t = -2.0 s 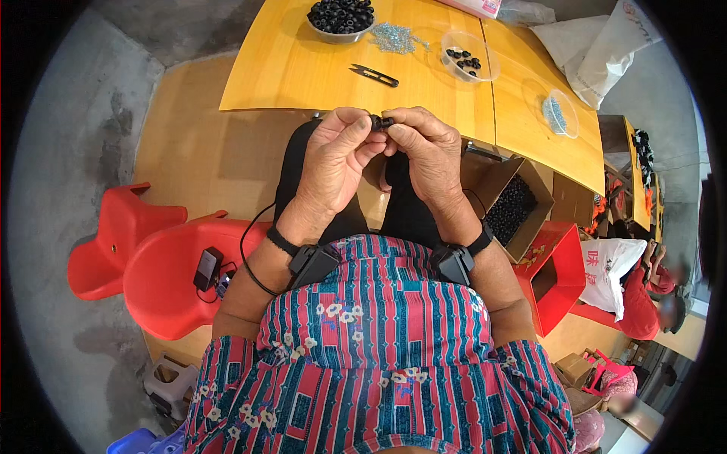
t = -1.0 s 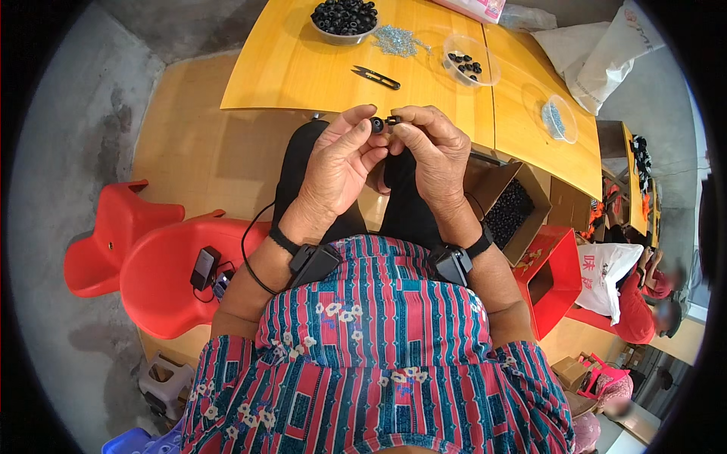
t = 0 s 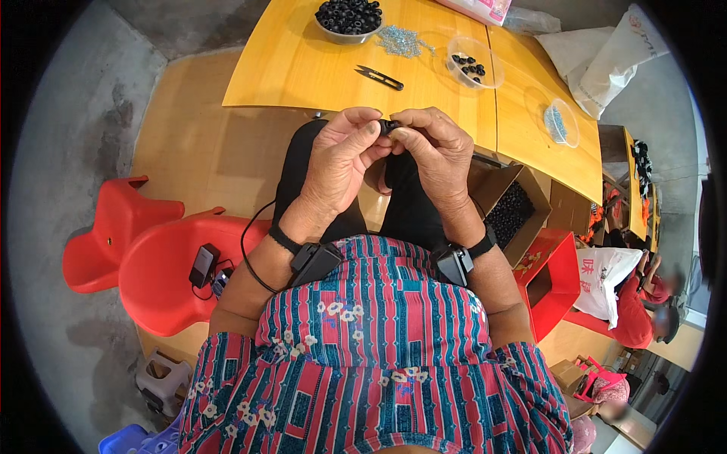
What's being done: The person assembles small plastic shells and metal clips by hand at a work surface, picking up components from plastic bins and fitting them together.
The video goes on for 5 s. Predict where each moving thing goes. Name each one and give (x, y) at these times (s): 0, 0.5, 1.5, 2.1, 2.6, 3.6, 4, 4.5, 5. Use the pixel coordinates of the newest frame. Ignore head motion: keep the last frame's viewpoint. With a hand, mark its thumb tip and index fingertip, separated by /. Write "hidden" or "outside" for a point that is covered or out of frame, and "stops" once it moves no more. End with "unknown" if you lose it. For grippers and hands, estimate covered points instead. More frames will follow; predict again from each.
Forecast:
black plastic shell: (384, 127) (383, 128) (379, 123) (378, 124) (379, 125) (381, 143) (382, 136) (387, 129) (387, 122)
black plastic plunger insert: (394, 125) (391, 126) (387, 124) (387, 123) (386, 124) (386, 146) (385, 139) (388, 131) (389, 124)
left hand: (371, 126)/(375, 117) (369, 127)/(373, 118) (368, 125)/(372, 117) (363, 123)/(368, 116) (364, 124)/(370, 117) (375, 136)/(383, 110) (371, 130)/(382, 115) (399, 143)/(398, 112) (390, 129)/(396, 110)
right hand: (399, 132)/(397, 120) (397, 134)/(397, 121) (396, 127)/(389, 117) (391, 130)/(388, 118) (391, 131)/(389, 119) (390, 152)/(372, 136) (388, 146)/(378, 134) (393, 138)/(383, 125) (393, 130)/(382, 120)

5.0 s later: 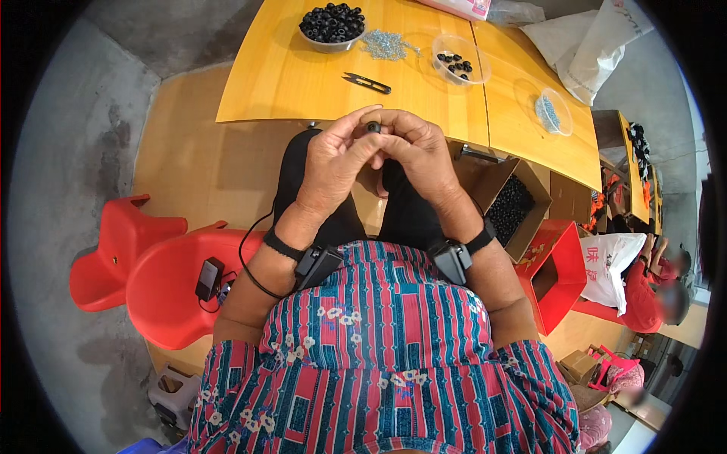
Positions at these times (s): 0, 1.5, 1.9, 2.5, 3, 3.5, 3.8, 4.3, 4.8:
black plastic shell: (373, 127) (387, 140) (467, 87) hidden hidden hidden hidden hidden hidden
black plastic plunger insert: (375, 128) (389, 140) (469, 87) hidden hidden hidden hidden hidden hidden
black plastic shell: hidden hidden hidden hidden hidden hidden hidden (339, 62) (360, 93)
left hand: (375, 133)/(381, 114) (376, 135)/(376, 126) (364, 154)/(368, 142) (342, 181)/(350, 166) (344, 185)/(355, 168) (342, 181)/(354, 168) (344, 174)/(353, 161) (343, 176)/(351, 164) (322, 146)/(330, 131)
right hand: (380, 134)/(368, 125) (389, 143)/(392, 133) (468, 88)/(474, 84) (365, 64)/(359, 54) (353, 63)/(339, 56) (354, 61)/(351, 54) (357, 62)/(355, 54) (347, 63)/(342, 53) (372, 96)/(355, 90)

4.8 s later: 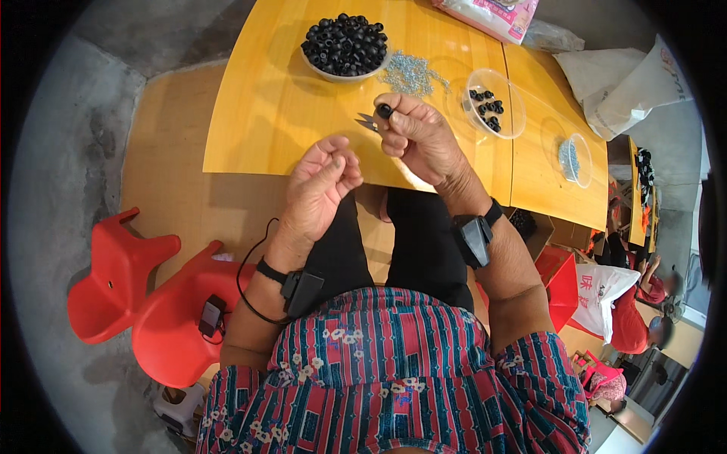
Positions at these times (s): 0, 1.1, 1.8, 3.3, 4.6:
black plastic shell: (384, 110) (360, 171) (352, 187) (379, 168) (385, 166)
small metal spring: hidden hidden (393, 98) (403, 167) (389, 167)
left hand: (340, 159)/(348, 144) (346, 159)/(361, 167) (342, 179)/(353, 182) (363, 159)/(379, 159) (378, 163)/(387, 157)
right hand: (396, 115)/(379, 105) (367, 178)/(365, 164) (401, 106)/(399, 101) (413, 170)/(407, 157) (395, 169)/(395, 161)

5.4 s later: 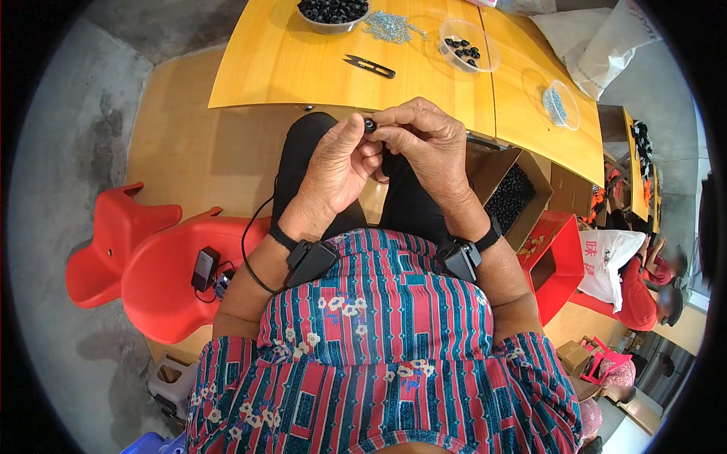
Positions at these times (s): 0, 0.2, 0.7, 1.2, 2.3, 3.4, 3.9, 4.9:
black plastic shell: (369, 125) (371, 124) (374, 139) (347, 145) (364, 167) (340, 147) (358, 124) (357, 118)
small metal spring: (369, 124) (371, 123) (376, 138) (348, 144) (366, 167) (341, 147) (359, 123) (360, 117)
black plastic plunger insert: hidden hidden hidden hidden (330, 45) (370, 72) (375, 129) (393, 111)
left hand: (347, 113)/(375, 123) (348, 113)/(376, 125) (359, 133)/(378, 139) (335, 141)/(349, 143) (351, 164)/(364, 167) (328, 145)/(342, 145) (341, 122)/(362, 124) (342, 117)/(357, 115)
right hand: (379, 135)/(378, 118) (378, 135)/(377, 115) (377, 144)/(373, 131) (414, 102)/(413, 102) (335, 45)/(339, 39) (376, 72)/(371, 71) (377, 135)/(375, 109) (398, 113)/(393, 103)

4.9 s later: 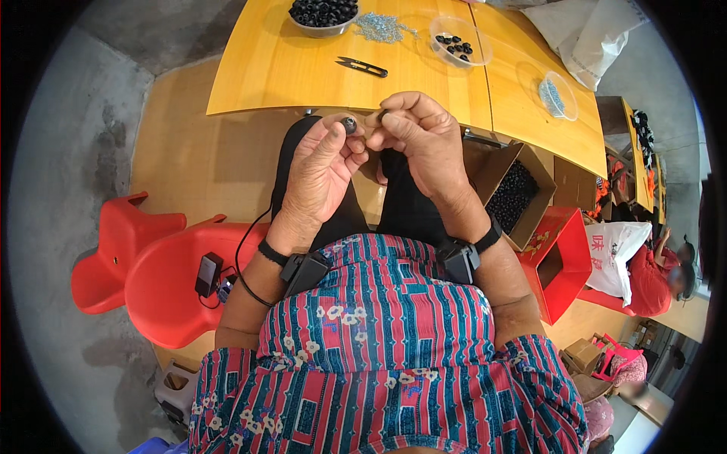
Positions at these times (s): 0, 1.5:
black plastic plunger insert: (384, 116) (374, 130)
right hand: (389, 117)/(384, 108) (380, 133)/(376, 117)

